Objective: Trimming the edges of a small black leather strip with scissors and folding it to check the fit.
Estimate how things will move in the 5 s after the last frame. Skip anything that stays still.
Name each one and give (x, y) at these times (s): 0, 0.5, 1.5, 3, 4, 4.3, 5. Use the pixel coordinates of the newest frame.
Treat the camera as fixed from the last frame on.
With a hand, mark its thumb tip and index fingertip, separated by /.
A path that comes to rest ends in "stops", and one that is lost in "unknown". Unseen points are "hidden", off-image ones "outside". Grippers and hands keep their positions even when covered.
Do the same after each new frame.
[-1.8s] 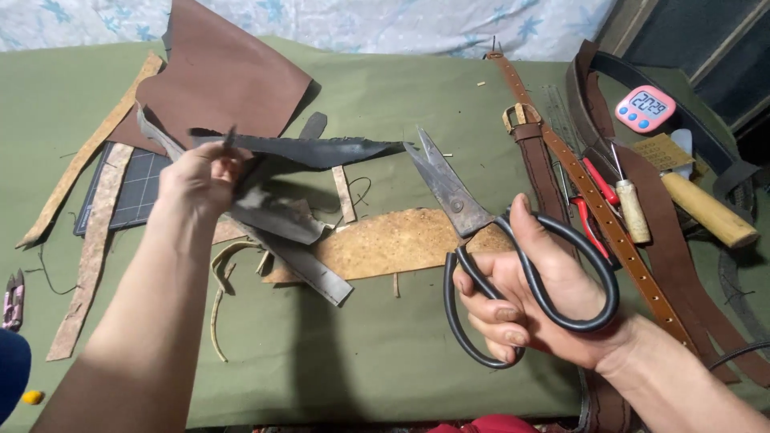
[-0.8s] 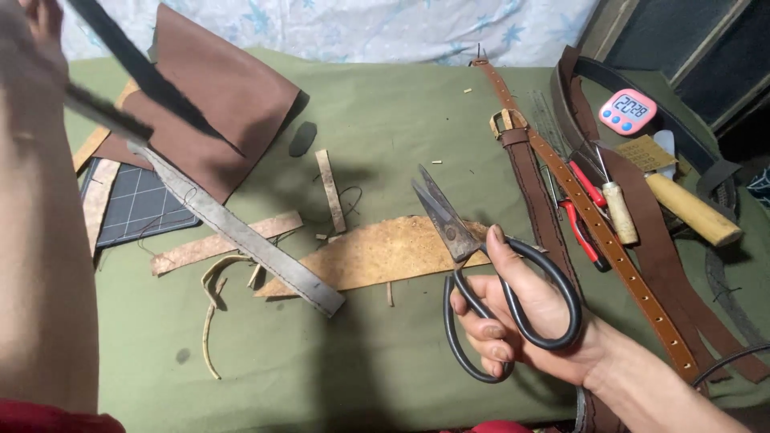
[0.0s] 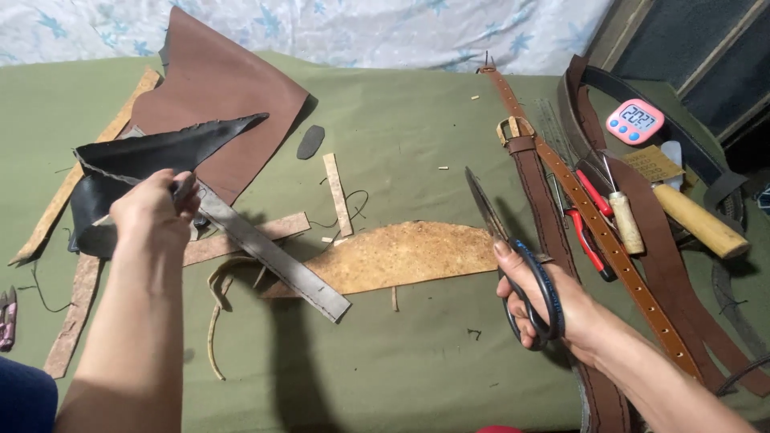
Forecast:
large black-handled scissors: (510, 250) (505, 254) (508, 257) (467, 231) (457, 256) stops
small black leather strip: (184, 190) (208, 260) (226, 296) (327, 183) (326, 211) (326, 215) (329, 220)
wide gray leather scrap: (128, 175) (133, 241) stops
left hand: (175, 177)/(175, 171) (173, 227)/(167, 224) (189, 220)/(185, 221) (339, 149)/(344, 152) (364, 179)/(363, 198) (365, 179)/(367, 197) (366, 185)/(361, 197)
right hand: (494, 245)/(503, 294) (493, 249)/(499, 299) (498, 249)/(499, 301) (471, 225)/(462, 285) (461, 262)/(459, 308) (462, 254)/(465, 307) (459, 254)/(469, 320)

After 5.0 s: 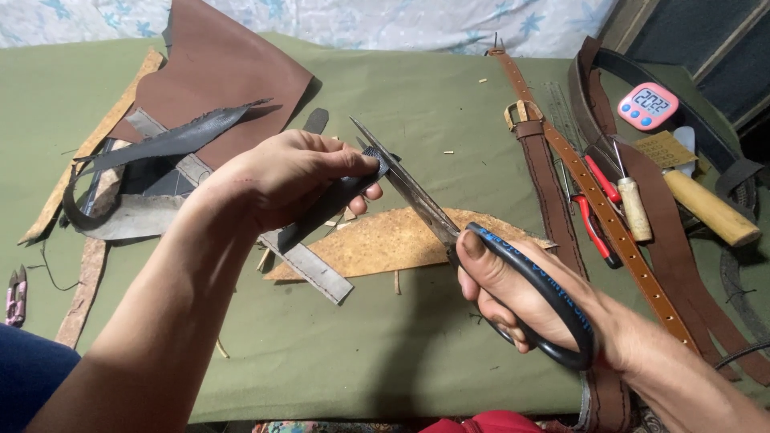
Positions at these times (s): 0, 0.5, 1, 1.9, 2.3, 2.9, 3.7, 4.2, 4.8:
large black-handled scissors: (463, 239) (463, 244) (455, 236) (446, 241) (491, 225) (526, 245) stops
small black leather strip: (333, 201) (335, 203) (341, 203) (342, 213) (346, 169) (358, 126) (444, 154) (471, 164) (418, 138)
left hand: (371, 165)/(366, 178) (372, 168)/(367, 178) (381, 167)/(373, 181) (382, 183)/(382, 189) (342, 145)/(346, 124) (317, 117)/(320, 114) (419, 123)/(421, 121) (456, 118)/(455, 116) (404, 133)/(406, 71)
right hand: (465, 234)/(473, 302) (469, 239)/(480, 302) (459, 229)/(467, 293) (442, 240)/(458, 302) (470, 224)/(500, 271) (426, 167)/(445, 155) (466, 119)/(455, 110) (489, 129)/(488, 132) (454, 121)/(441, 92)

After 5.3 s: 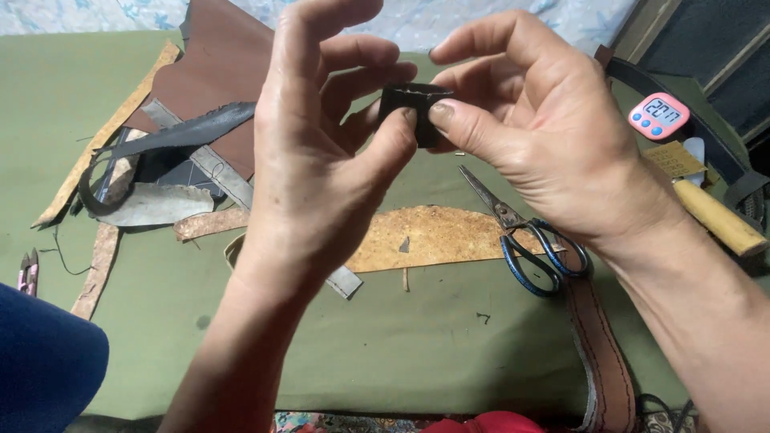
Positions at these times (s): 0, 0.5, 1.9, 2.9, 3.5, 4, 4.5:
large black-handled scissors: (517, 226) (517, 226) (510, 223) (485, 192) stops
small black leather strip: (415, 111) (417, 131) (396, 206) (279, 208) hidden hidden (252, 127)
long stitched black strap with gray backing: (231, 183) (231, 183) (231, 183) (231, 183) (254, 195) (257, 190) (338, 54)
left hand: (406, 116)/(373, 15) (424, 144)/(421, 126) (395, 206)/(396, 209) (275, 190)/(289, 186) (242, 181)/(238, 202) (253, 190)/(238, 201) (270, 66)/(275, 88)
right hand: (430, 113)/(442, 59) (431, 135)/(440, 75) (496, 216)/(509, 204) (428, 213)/(426, 205) (440, 239)/(438, 235) (450, 250)/(444, 248) (423, 213)/(422, 166)

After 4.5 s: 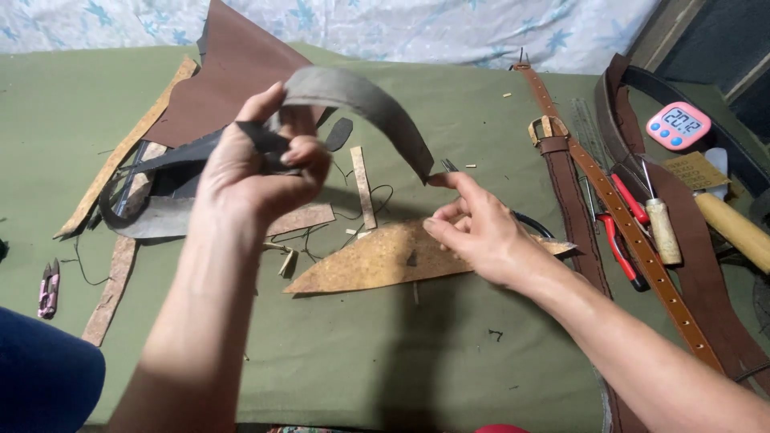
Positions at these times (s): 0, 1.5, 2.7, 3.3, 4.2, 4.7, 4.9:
small black leather strip: (262, 144) hidden (406, 145) (413, 153) (431, 141) (428, 146) (429, 149)
long stitched black strap with gray backing: (343, 87) (502, 216) (502, 278) (507, 287) (484, 298) (486, 298) (478, 297)
left hand: (281, 84)/(285, 106) (499, 169)/(485, 183) (405, 132)/(415, 145) (363, 134)/(401, 156) (407, 150)/(398, 164) (420, 161)/(409, 165) (429, 177)/(414, 156)
right hand: (432, 227)/(431, 179) (491, 76)/(496, 116) (448, 160)/(444, 137) (450, 150)/(455, 168) (426, 163)/(410, 158) (444, 147)/(452, 155) (445, 148)/(456, 158)

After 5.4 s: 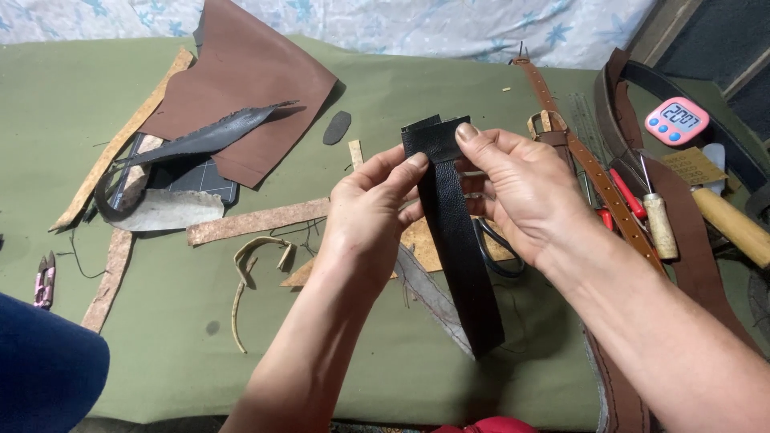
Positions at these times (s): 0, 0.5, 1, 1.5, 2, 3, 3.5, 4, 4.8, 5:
small black leather strip: (436, 140) (434, 143) (433, 145) (426, 141) (369, 151) (374, 149) (392, 154) (401, 161) (402, 175) (404, 173)
long stitched black strap with gray backing: (474, 283) (472, 285) (471, 287) (478, 285) (494, 290) (497, 290) (480, 287) (500, 285) stops
left hand: (423, 158)/(432, 146) (422, 162)/(430, 156) (421, 163)/(431, 156) (414, 162)/(413, 152) (366, 170)/(359, 165) (362, 163)/(355, 141) (385, 161)/(392, 161) (393, 181)/(372, 150) (396, 200)/(394, 192) (398, 200)/(398, 192)
right hand: (461, 128)/(468, 151) (465, 130)/(465, 144) (449, 141)/(460, 147) (430, 168)/(424, 172) (441, 187)/(436, 191) (443, 185)/(440, 168) (431, 186)/(417, 178) (425, 187)/(404, 171) (421, 173)/(412, 187) (421, 175)/(412, 185)

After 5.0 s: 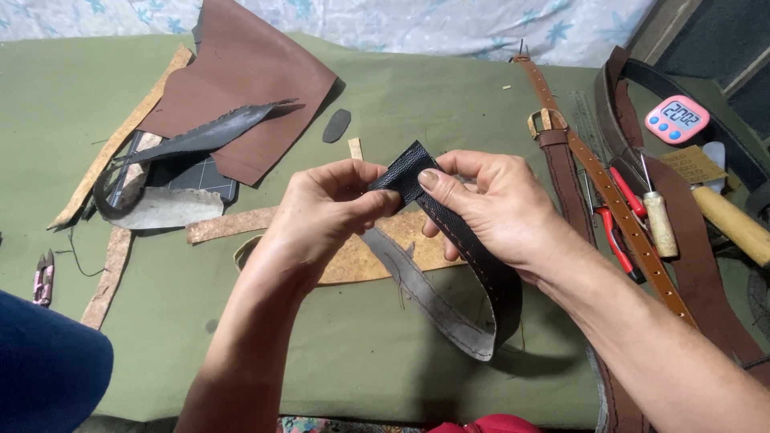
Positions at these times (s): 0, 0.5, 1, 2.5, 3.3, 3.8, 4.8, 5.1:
small black leather strip: (404, 171) (409, 171) (415, 167) (424, 161) (426, 163) (435, 165) (431, 159) (431, 159)
long stitched black strap with gray backing: (504, 289) (505, 289) (500, 291) (493, 291) (492, 293) (487, 294) (471, 289) (469, 288)
left hand: (398, 199)/(399, 191) (397, 174)/(395, 188) (402, 171)/(402, 185) (411, 175)/(404, 172) (418, 175)/(408, 175) (412, 175)/(403, 177) (406, 165)/(405, 147) (407, 165)/(404, 145)
right hand: (421, 173)/(412, 183) (424, 171)/(412, 185) (421, 168)/(413, 184) (428, 167)/(421, 183) (434, 170)/(439, 178) (411, 171)/(445, 165) (441, 155)/(432, 135) (440, 158)/(431, 138)

